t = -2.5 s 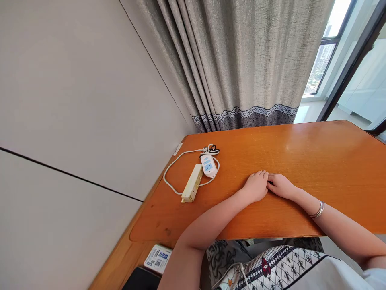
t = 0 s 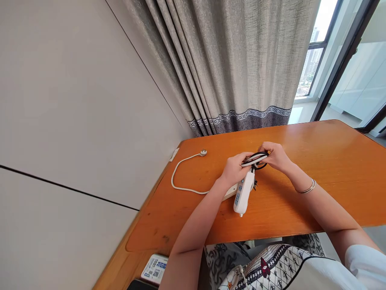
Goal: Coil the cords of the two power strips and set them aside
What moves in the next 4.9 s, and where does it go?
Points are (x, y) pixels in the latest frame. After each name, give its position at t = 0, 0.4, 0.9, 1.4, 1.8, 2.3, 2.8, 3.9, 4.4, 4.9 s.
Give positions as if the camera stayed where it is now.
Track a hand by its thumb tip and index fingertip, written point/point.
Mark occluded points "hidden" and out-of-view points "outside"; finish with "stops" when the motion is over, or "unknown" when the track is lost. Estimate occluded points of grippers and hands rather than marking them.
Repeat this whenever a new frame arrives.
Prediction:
cream power strip with black cord: (231, 191) (232, 188) (231, 188) (238, 192) (233, 192) (226, 171) (228, 167) (251, 183) (233, 195) (234, 173)
white power strip with blue sockets and white cord: (244, 193) (244, 193) (238, 193) (241, 203) (252, 211) (266, 220) stops
left hand: (250, 164)/(255, 156) (251, 155)/(246, 157) (248, 157)/(243, 159) (256, 165)/(249, 141) (250, 165)/(251, 168) (218, 138)/(218, 143) (214, 135)/(215, 142) (253, 166)/(256, 174) (201, 136)/(208, 156) (213, 139)/(216, 156)
right hand: (254, 157)/(262, 158) (254, 152)/(260, 142) (258, 144)/(261, 156) (289, 130)/(290, 121) (310, 122)/(309, 115) (301, 149)/(304, 135) (301, 129)/(298, 123) (258, 152)/(260, 149) (251, 164)/(244, 164) (257, 159)/(255, 157)

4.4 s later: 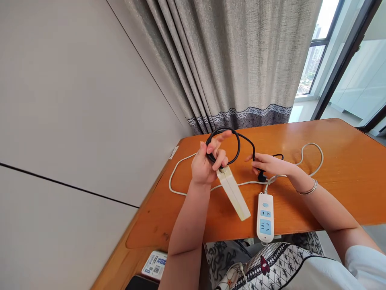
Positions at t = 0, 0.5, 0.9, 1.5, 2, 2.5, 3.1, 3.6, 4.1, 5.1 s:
cream power strip with black cord: (233, 193) (235, 171) (241, 193) (245, 204) (245, 203) (246, 203) (244, 208) (242, 188) (230, 172) (249, 195)
left hand: (201, 133)/(208, 153) (213, 136)/(215, 154) (251, 171)/(253, 174) (245, 162)/(246, 176) (249, 160)/(251, 174) (251, 154)/(253, 174) (258, 164)/(253, 183) (200, 134)/(207, 152) (190, 132)/(203, 153) (252, 167)/(258, 178)
right hand: (251, 163)/(244, 162) (258, 157)/(256, 155) (253, 182)/(250, 180) (255, 164)/(250, 161) (257, 152)/(263, 164) (262, 147)/(267, 166) (266, 144)/(273, 163) (245, 165)/(247, 166) (253, 173)/(243, 156) (262, 188)/(262, 170)

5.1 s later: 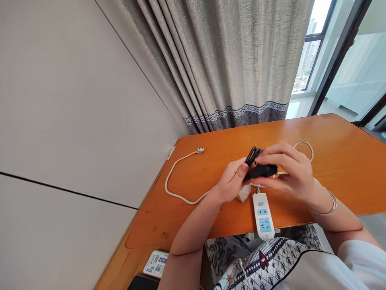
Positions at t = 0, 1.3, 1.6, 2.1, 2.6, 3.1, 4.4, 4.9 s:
cream power strip with black cord: (244, 192) (228, 176) (240, 163) (252, 147) (254, 141) (258, 136) hidden (303, 130)
left hand: (246, 164)/(253, 175) (182, 127)/(195, 141) (210, 130)/(216, 144) (234, 140)/(245, 146) (244, 149)/(244, 143) (239, 144)/(237, 139) (249, 154)/(248, 153) (250, 157)/(248, 159)
right hand: (256, 184)/(255, 166) (252, 210)/(225, 168) (246, 174)/(246, 155) (251, 146)/(244, 146) (254, 136)/(255, 134) (262, 132)/(263, 131) unknown

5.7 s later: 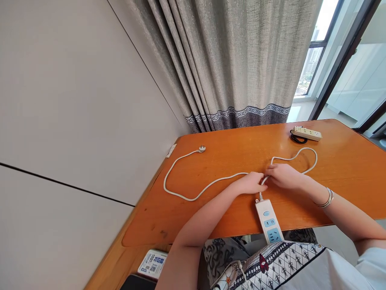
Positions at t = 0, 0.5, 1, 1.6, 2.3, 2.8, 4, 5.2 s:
white power strip with blue sockets and white cord: (269, 222) (229, 172) (239, 168) (245, 178) (248, 187) (247, 187) (222, 163) (256, 190)
left hand: (269, 189)/(265, 185) (205, 132)/(217, 135) (248, 157)/(255, 150) (246, 161)/(255, 157) (242, 154)/(254, 173) (239, 149)/(236, 162) (195, 143)/(211, 150) (237, 144)/(236, 163)
right hand: (270, 175)/(267, 177) (263, 152)/(260, 150) (251, 163)/(249, 163) (262, 158)/(262, 157) (256, 151)/(256, 153) (253, 153)/(245, 151) (250, 167)/(242, 162) (258, 144)/(246, 143)

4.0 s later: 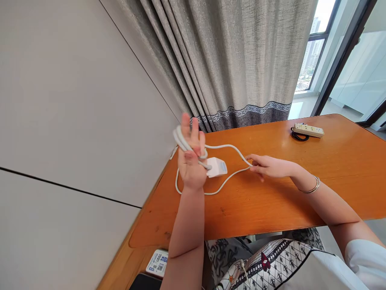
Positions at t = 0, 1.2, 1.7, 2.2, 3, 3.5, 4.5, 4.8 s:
white power strip with blue sockets and white cord: (217, 168) (249, 196) (246, 192) (237, 177) (240, 195) (242, 209) (246, 189) (221, 170)
left hand: (189, 149)/(207, 154) (234, 146)/(234, 165) (240, 149)/(236, 160) (215, 148)/(227, 150) (225, 151)/(220, 130) (241, 160)/(250, 173) (209, 145)/(229, 152) (179, 145)/(200, 144)
right hand: (250, 168)/(242, 163) (255, 145)/(244, 144) (253, 145)/(249, 152) (242, 166)/(238, 158) (244, 181)/(237, 173) (257, 152)/(248, 149) (243, 164)/(234, 151) (244, 168)/(238, 151)

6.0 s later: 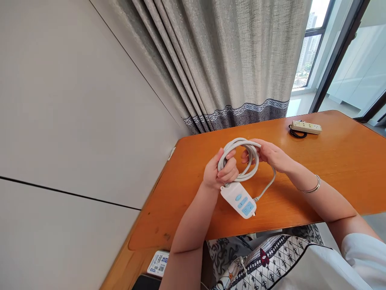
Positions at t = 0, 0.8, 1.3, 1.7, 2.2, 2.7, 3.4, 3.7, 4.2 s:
white power strip with blue sockets and white cord: (239, 200) (238, 199) (220, 170) (227, 181) (240, 202) (233, 176) (251, 149) (248, 151) (247, 147)
left hand: (223, 145)/(226, 161) (225, 146)/(225, 164) (167, 139)/(187, 150) (244, 158)/(246, 163) (251, 175)/(249, 176) (204, 136)/(202, 150) unknown
right hand: (257, 148)/(242, 149) (250, 141)/(240, 159) (252, 166)/(242, 154) (250, 188)/(238, 185) (249, 164)/(242, 143) (240, 193)/(235, 177) (259, 138)/(250, 125) (253, 146)/(245, 148) (253, 139)/(249, 141)

